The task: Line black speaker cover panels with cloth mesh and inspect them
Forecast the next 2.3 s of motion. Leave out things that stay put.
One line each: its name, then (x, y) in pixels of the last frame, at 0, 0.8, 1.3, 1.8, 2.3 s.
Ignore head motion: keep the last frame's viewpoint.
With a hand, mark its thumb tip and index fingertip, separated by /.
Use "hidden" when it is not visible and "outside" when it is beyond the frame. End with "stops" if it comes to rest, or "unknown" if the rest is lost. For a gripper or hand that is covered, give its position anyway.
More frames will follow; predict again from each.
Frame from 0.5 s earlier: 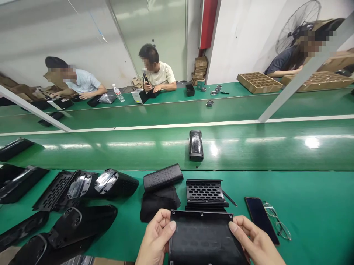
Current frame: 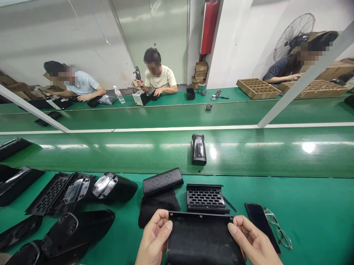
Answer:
black perforated speaker cover panel: (201, 238) (204, 235) (204, 231) (203, 227) (204, 225)
black cloth mesh sheet: (201, 241) (203, 237) (204, 233) (203, 228) (204, 226)
left hand: (172, 221)/(171, 221) (178, 222)/(176, 215) (176, 217)/(176, 212) (177, 213)/(177, 210) (177, 209)/(176, 206)
right hand: (230, 221)/(234, 232) (217, 223)/(223, 207) (232, 216)/(225, 213) (230, 211)/(222, 206) (231, 211)/(225, 203)

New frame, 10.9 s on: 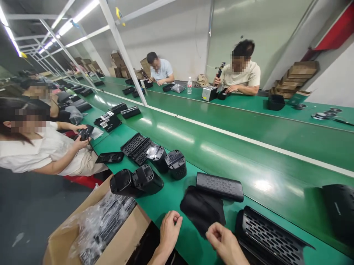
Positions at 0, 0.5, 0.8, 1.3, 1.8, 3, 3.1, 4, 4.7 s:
black cloth mesh sheet: (202, 211) (204, 211) (203, 211) (199, 231) (218, 250) outside outside outside outside
left hand: (179, 217)/(179, 221) (188, 211)/(188, 214) (197, 214)/(197, 218) (197, 234)/(191, 235) (215, 253)/(205, 244) (238, 254)/(238, 253) (234, 247)/(232, 244) (240, 240)/(229, 246) (244, 244)/(238, 243)
right hand: (206, 233)/(210, 239) (204, 224)/(205, 233) (204, 229)/(205, 237) (204, 224)/(205, 231) (221, 245)/(229, 264) outside outside outside outside

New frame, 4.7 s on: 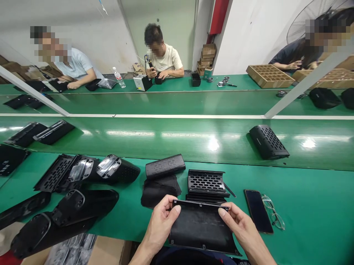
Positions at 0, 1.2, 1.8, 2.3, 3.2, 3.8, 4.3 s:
left hand: (179, 205)/(179, 206) (177, 203)/(181, 202) (181, 204)/(183, 207) (185, 205)/(188, 204) (177, 200)/(181, 197) (175, 207)/(178, 196) (172, 213)/(176, 197)
right hand: (221, 208)/(220, 209) (224, 207)/(222, 207) (212, 208)/(210, 207) (214, 208)/(213, 212) (228, 218)/(228, 228) (228, 217)/(226, 225) (229, 218)/(220, 217)

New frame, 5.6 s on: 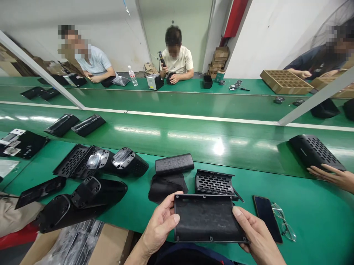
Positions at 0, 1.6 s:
right hand: (233, 207)/(227, 219) (129, 167)/(144, 150)

